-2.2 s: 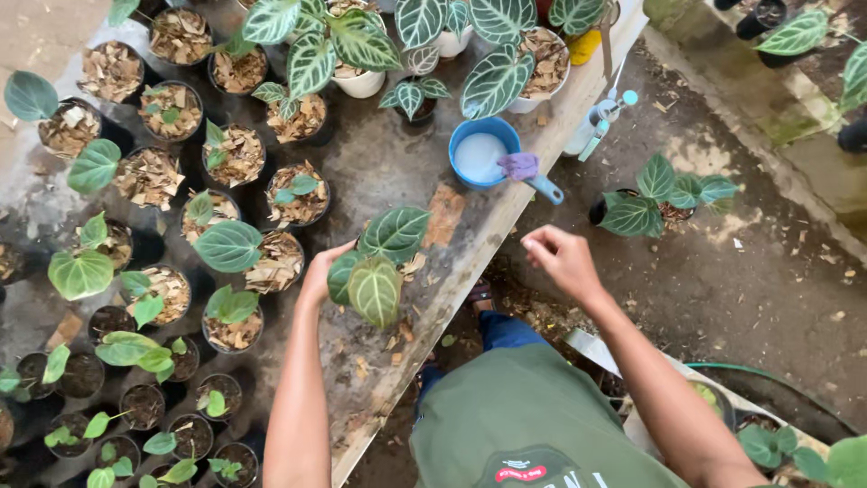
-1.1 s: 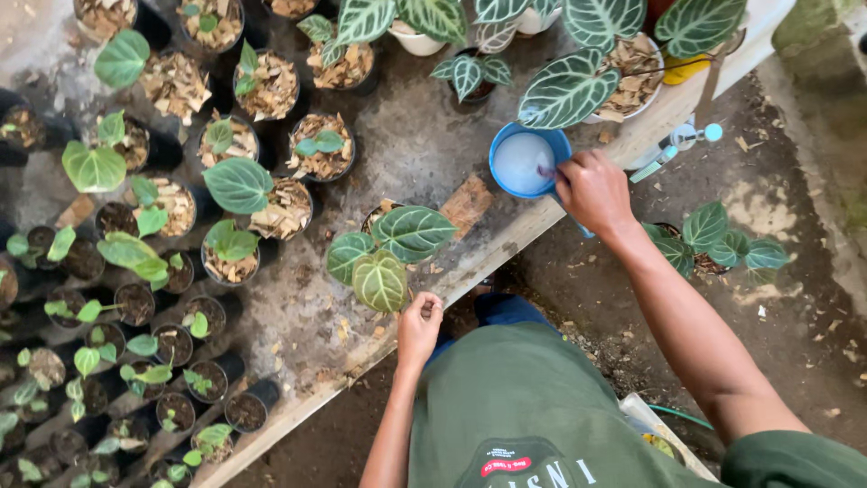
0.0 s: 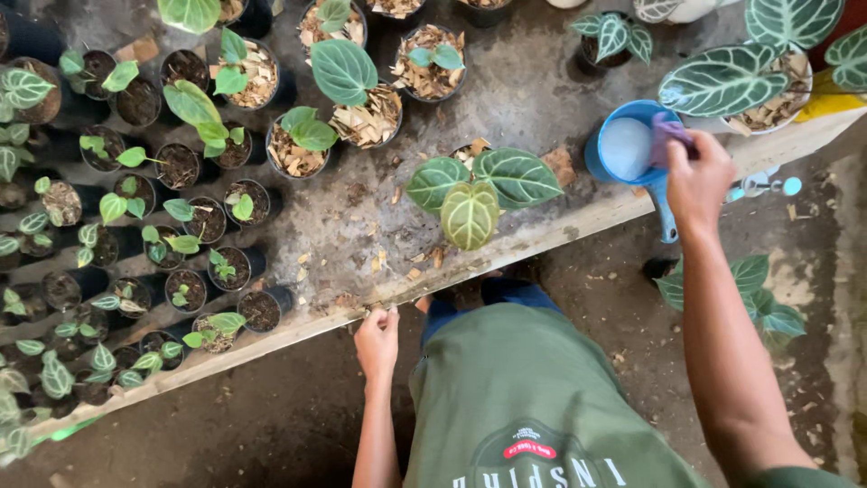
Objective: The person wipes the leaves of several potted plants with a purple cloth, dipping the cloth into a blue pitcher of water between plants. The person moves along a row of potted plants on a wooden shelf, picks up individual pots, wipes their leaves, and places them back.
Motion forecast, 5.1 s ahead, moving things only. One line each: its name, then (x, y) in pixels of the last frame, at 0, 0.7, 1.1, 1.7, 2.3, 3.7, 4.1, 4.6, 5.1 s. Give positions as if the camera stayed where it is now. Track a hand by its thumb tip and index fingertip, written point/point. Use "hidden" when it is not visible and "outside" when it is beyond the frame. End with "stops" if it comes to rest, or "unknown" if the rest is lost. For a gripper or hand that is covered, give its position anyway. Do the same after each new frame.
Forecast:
purple cloth: (668, 138) (672, 159) (675, 160) (664, 153) (651, 194) (431, 216) (439, 240) (441, 238) (448, 231)
left hand: (393, 311)/(389, 317) (427, 183)/(431, 168) (436, 179)/(440, 173) (450, 217)/(453, 216) (434, 231)/(447, 218) (414, 214)/(464, 216) (406, 210)/(460, 213) (407, 205)/(460, 211) (402, 204)/(456, 209)
right hand: (673, 144)/(675, 139) (681, 161)/(675, 160) (683, 161)/(681, 157) (669, 153)/(674, 145) (661, 200)/(660, 191) (441, 233)/(441, 220) (449, 255)/(447, 239) (454, 249)/(452, 238) (459, 247)/(455, 232)

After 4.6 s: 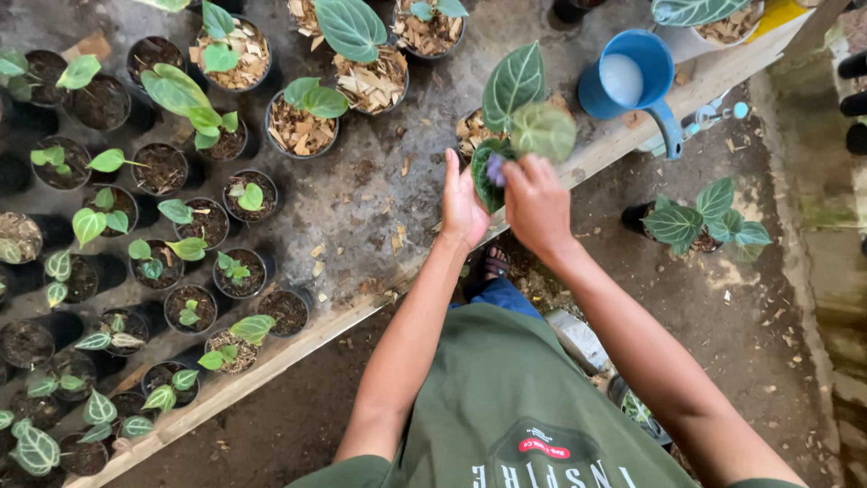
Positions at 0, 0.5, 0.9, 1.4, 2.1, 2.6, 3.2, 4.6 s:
purple cloth: (496, 169) (508, 156) (496, 207) (522, 193) (542, 208) (522, 167) (501, 154) (675, 91)
left hand: (446, 150)/(500, 147) (442, 150)/(497, 145) (437, 153)/(497, 145) (447, 156)/(483, 147) (511, 186)/(520, 155) (468, 157)/(488, 156) (464, 159)/(485, 158) (662, 173)/(664, 138)
right hand: (510, 179)/(507, 168) (518, 173)/(515, 156) (509, 214)/(502, 199) (528, 204)/(525, 188) (543, 208)/(539, 201) (518, 172)/(522, 161) (511, 172)/(511, 150) (670, 94)/(681, 82)

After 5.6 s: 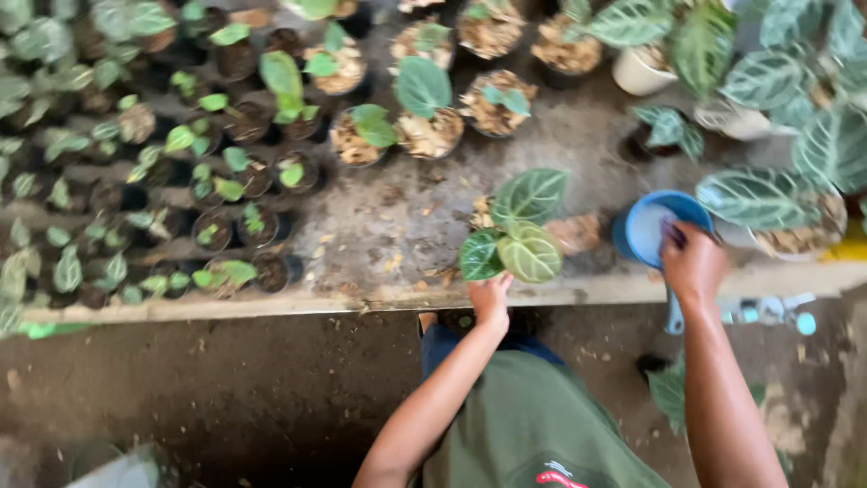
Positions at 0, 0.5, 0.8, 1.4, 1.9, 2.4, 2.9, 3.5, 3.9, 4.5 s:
small potted plant with three veined leaves: (509, 228) (509, 226) (489, 235) (475, 227) (456, 224) stops
purple cloth: (671, 233) (683, 228) (680, 237) (685, 234) (533, 255) (450, 262) (438, 272) (450, 269) (460, 256) (452, 297)
left hand: (497, 269)/(486, 259) (490, 253)/(479, 248) (460, 237)/(457, 236) (428, 209)/(429, 203) (423, 271)/(454, 257) (442, 260)/(461, 249) (438, 253)/(461, 249) (435, 257)/(461, 248) (442, 259)/(468, 246) (408, 264)/(450, 242)
right hand: (668, 234)/(674, 221) (685, 233)/(695, 224) (683, 239)/(692, 232) (686, 235)/(694, 229) (537, 262)/(535, 244) (459, 275)/(451, 255) (450, 279)/(443, 266) (451, 275)/(449, 258) (462, 265)/(459, 249) (469, 305)/(453, 293)

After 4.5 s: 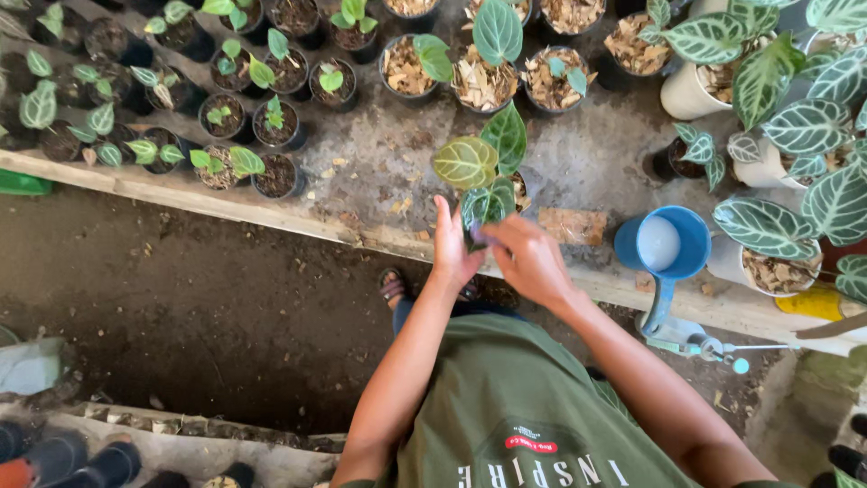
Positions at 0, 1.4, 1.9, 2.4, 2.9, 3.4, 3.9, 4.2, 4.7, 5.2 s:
purple cloth: (481, 235) (475, 228) (507, 171) (487, 194) (480, 210) (559, 214) (535, 235) (525, 214) (489, 221) (481, 228)
left hand: (436, 198)/(483, 189) (451, 179)/(490, 177) (456, 187)/(488, 178) (440, 188)/(489, 187) (441, 182)/(491, 180) (454, 224)/(458, 210) (521, 240)/(515, 192) (489, 216)/(487, 193) (458, 201)/(477, 212) (456, 197)/(472, 204)
right hand: (495, 247)/(483, 231) (488, 237)/(483, 222) (511, 191)/(509, 174) (492, 211)/(490, 193) (492, 218)/(488, 203) (555, 222)/(554, 210) (535, 235)/(532, 228) (522, 217)/(524, 205) (499, 228)/(496, 212) (492, 239)/(488, 216)

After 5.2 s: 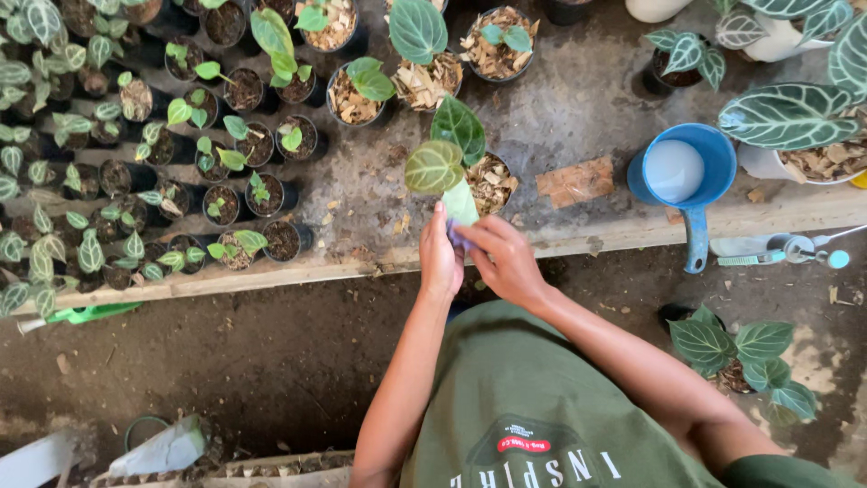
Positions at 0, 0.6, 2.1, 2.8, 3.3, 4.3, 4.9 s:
purple cloth: (459, 237) (466, 235) (662, 153) (554, 161) (428, 183) (524, 178) (508, 199)
left hand: (436, 207)/(456, 207) (437, 204)/(457, 204) (385, 183)/(412, 172) (425, 174)/(434, 167) (386, 194)/(433, 156) (391, 189)/(377, 153) (407, 180)/(407, 140)
right hand: (475, 243)/(461, 225) (480, 245)/(470, 230) (670, 163)/(671, 154) (562, 166)/(563, 152) (437, 193)/(438, 174) (525, 178)/(525, 170) (510, 198)/(508, 188)

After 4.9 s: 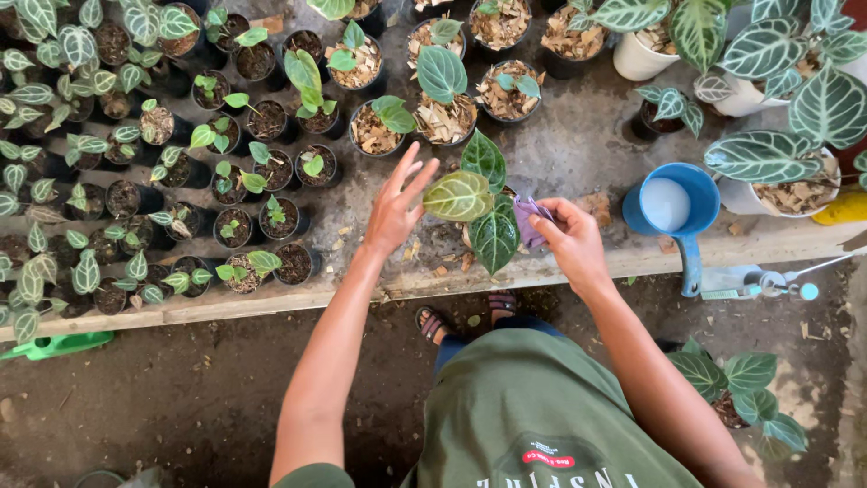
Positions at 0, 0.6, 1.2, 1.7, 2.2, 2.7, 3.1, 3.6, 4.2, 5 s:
small potted plant with three veined leaves: (484, 202) (484, 202) (484, 202) (484, 202) (484, 202) (484, 202) (484, 202) (485, 206) (462, 214) (210, 393)
purple cloth: (530, 221) (526, 212) (487, 197) (547, 211) (706, 236) (696, 238) (700, 238) (700, 238) (700, 238) hidden
left hand: (430, 205)/(438, 166) (484, 178)/(484, 173) (477, 167)/(481, 167) (503, 189)/(499, 173) (662, 231)/(672, 198) (640, 266)/(647, 241) (602, 253)/(603, 228) (548, 287)/(543, 268) (412, 319)/(406, 305) (217, 451)/(205, 430)
right hand: (532, 219)/(530, 211) (526, 212)/(528, 205) (486, 191)/(495, 190) (557, 212)/(558, 201) (717, 238)/(720, 235) (712, 236)/(718, 232) (611, 236)/(607, 227) (518, 230)/(520, 217) (497, 234)/(494, 220) (295, 346)/(289, 342)

